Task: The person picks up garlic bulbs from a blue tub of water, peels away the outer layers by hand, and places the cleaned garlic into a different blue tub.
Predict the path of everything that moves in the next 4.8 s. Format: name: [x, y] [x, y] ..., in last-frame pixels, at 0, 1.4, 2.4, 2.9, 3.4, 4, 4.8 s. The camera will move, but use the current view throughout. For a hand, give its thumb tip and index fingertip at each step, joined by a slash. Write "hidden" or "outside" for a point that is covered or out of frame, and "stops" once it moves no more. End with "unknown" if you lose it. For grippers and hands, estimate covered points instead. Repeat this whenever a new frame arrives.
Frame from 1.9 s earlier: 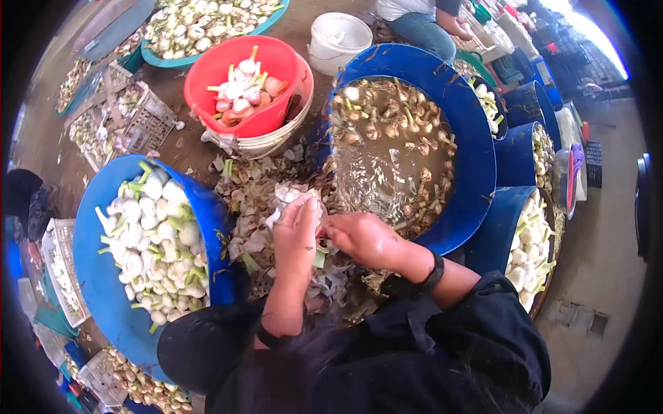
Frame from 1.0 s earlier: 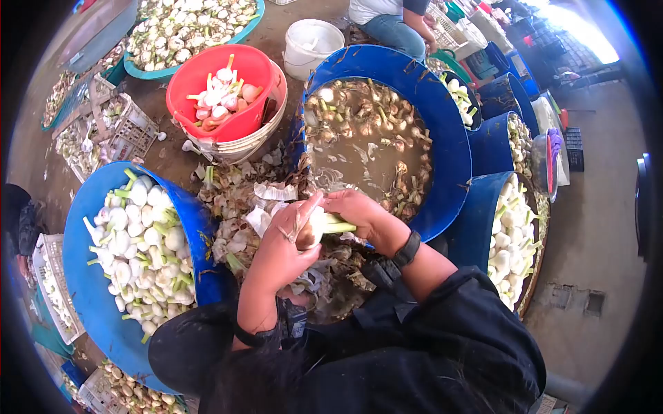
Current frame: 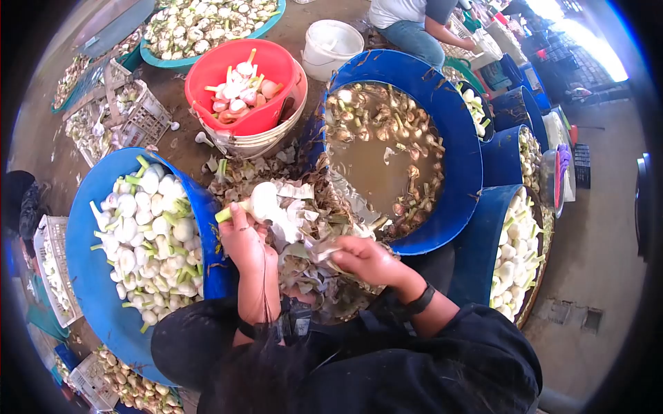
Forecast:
garlic bulb with green stem: hidden hidden [302, 222] [318, 220] [284, 194] [264, 211] [231, 68]
left hand: [234, 201]/[245, 201] [143, 243]/[163, 227] [297, 190]/[299, 194] [330, 225]/[315, 188] [269, 192]/[272, 185] [244, 199]/[261, 195] [240, 178]/[259, 160]
right hand: [336, 253]/[327, 243] [370, 178]/[369, 177] [315, 228]/[327, 230] [330, 204]/[330, 208] [367, 227]/[350, 213] [305, 236]/[304, 189] [394, 188]/[388, 181]

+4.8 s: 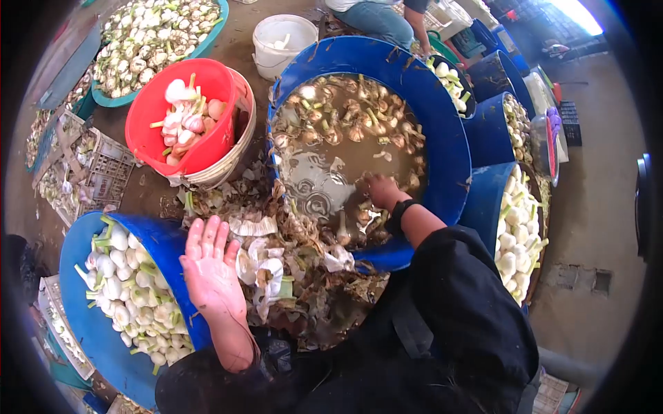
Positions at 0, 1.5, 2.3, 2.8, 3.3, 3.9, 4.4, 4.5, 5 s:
garlic bulb with green stem: hidden [288, 266] [232, 256] [217, 265] [215, 260] hidden hidden hidden hidden
garlic bulb with green stem: hidden hidden hidden hidden hidden hidden [262, 246] [251, 257] [264, 257]
left hand: [176, 253]/[198, 217] [292, 282]/[274, 240] [209, 252]/[218, 251] [191, 253]/[206, 257] [189, 254]/[209, 249] [187, 257]/[196, 255] [255, 239]/[250, 223] [249, 246]/[243, 230] [241, 249]/[248, 230]
right hand: [371, 191]/[364, 184] [294, 244]/[293, 246] [300, 277]/[290, 248] [286, 281]/[278, 270] [295, 279]/[283, 269] [380, 194]/[383, 183] [290, 246]/[285, 236] [279, 269]/[275, 262] [277, 258]/[275, 258]

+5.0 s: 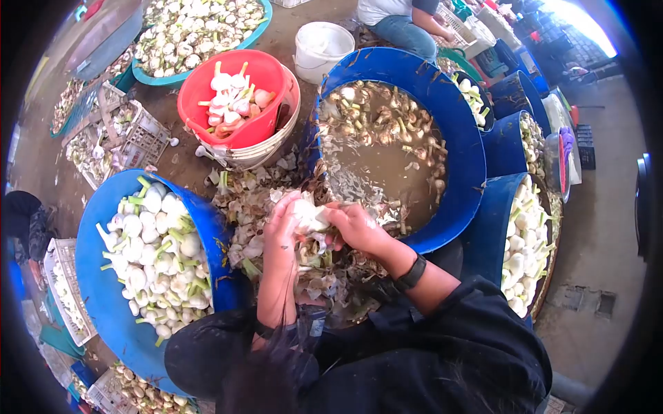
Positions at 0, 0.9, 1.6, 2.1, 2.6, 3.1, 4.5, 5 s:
garlic bulb with green stem: [309, 215] [262, 220] [171, 229] [239, 202] [238, 213] hidden hidden hidden
garlic bulb with green stem: hidden hidden hidden hidden hidden hidden [332, 221] [274, 208]
left hand: [292, 203]/[297, 191] [241, 211]/[257, 201] [169, 244]/[185, 229] [235, 217]/[238, 227] [226, 222]/[238, 241] [192, 226]/[207, 225] [337, 233]/[330, 199] [252, 206]/[266, 201]
right hand: [321, 217]/[316, 220] [452, 177]/[433, 163] [340, 169]/[339, 173] [267, 217]/[275, 207] [308, 186]/[303, 180] [379, 180]/[382, 168] [338, 193]/[336, 202] [388, 219]/[380, 222]

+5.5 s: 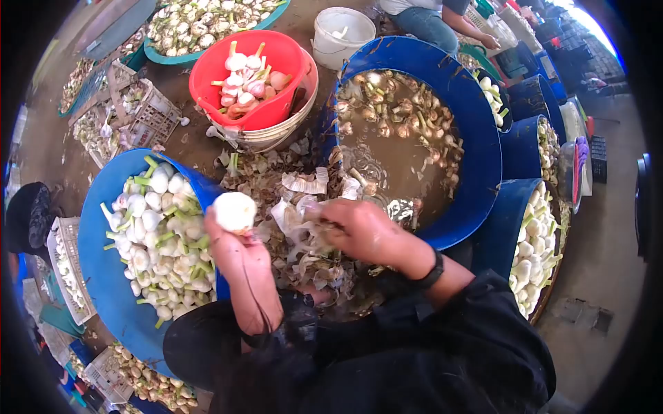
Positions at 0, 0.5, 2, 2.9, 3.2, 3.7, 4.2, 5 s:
garlic bulb with green stem: hidden hidden [325, 218] [276, 210] hidden hidden hidden hidden
left hand: [209, 205]/[225, 201] [168, 216]/[175, 219] [326, 201]/[327, 185] [249, 196]/[265, 190] [163, 240]/[184, 207] [269, 175]/[273, 174] [293, 183]/[302, 183] [311, 203]/[305, 189]
right hand: [322, 235]/[321, 217] [373, 158]/[368, 154] [345, 228]/[342, 226] [499, 191]/[471, 158] [380, 187]/[371, 184] [401, 201]/[405, 200] [321, 233]/[327, 226] [323, 205]/[325, 203]

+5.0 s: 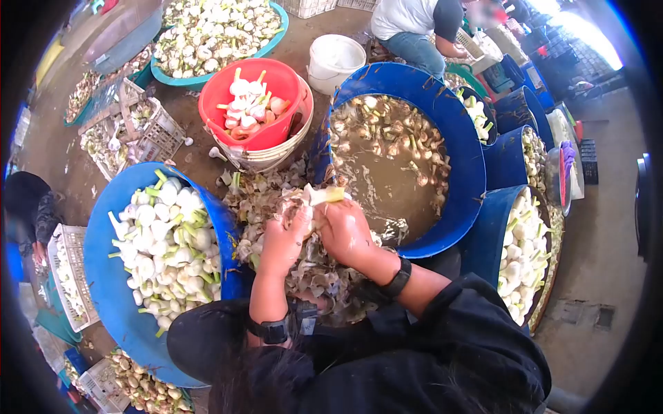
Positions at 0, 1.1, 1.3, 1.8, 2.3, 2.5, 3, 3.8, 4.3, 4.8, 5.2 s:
garlic bulb with green stem: [302, 210] [229, 212] [213, 217] hidden hidden hidden hidden hidden hidden hidden hidden
garlic bulb with green stem: hidden hidden hidden hidden [367, 174] [318, 196] [289, 219] [321, 195] [274, 179] [278, 180] [283, 167]
left hand: [308, 208]/[303, 199] [187, 198]/[210, 201] [170, 199]/[186, 211] [220, 216]/[217, 212] [325, 203]/[302, 175] [316, 199]/[294, 176] [287, 195]/[285, 203] [301, 206]/[306, 187] [264, 179]/[263, 183] [268, 182]/[264, 185] [266, 161]/[269, 171]
right hand: [319, 211]/[320, 210] [411, 167]/[388, 154] [412, 171]/[395, 167] [367, 175]/[365, 176] [358, 178]/[365, 163] [322, 174]/[329, 167] [298, 235]/[310, 234] [334, 181]/[321, 185] [324, 207]/[329, 202] [319, 204]/[319, 208] [319, 209]/[320, 210]

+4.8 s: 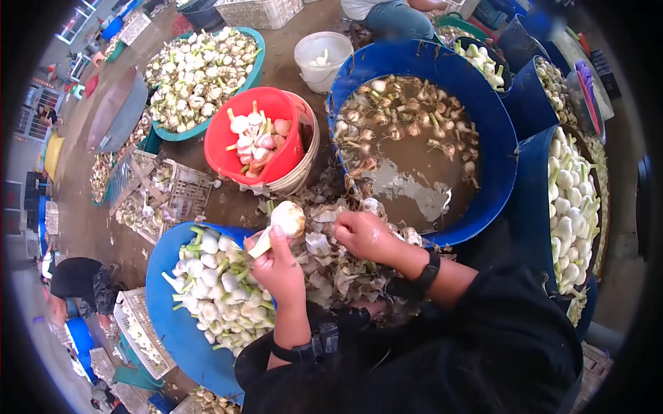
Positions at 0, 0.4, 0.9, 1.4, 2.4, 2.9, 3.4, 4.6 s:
garlic bulb with green stem: [286, 220] [289, 204] [297, 209] hidden hidden hidden hidden hidden
garlic bulb with green stem: hidden hidden hidden hidden [323, 237] [326, 230] [320, 240] [309, 232]
left hand: [275, 226]/[275, 229] [270, 205]/[277, 212] [278, 202]/[282, 208] [242, 191]/[250, 184] [323, 221]/[325, 216] [329, 222]/[323, 208] [302, 217]/[306, 202] [293, 222]/[293, 226]
right hand: [337, 226]/[339, 229] [340, 228]/[343, 228] [349, 246]/[345, 242] [361, 166]/[358, 160] [344, 243]/[355, 241] [341, 227]/[341, 227] [344, 212]/[333, 214] [328, 233]/[322, 226]

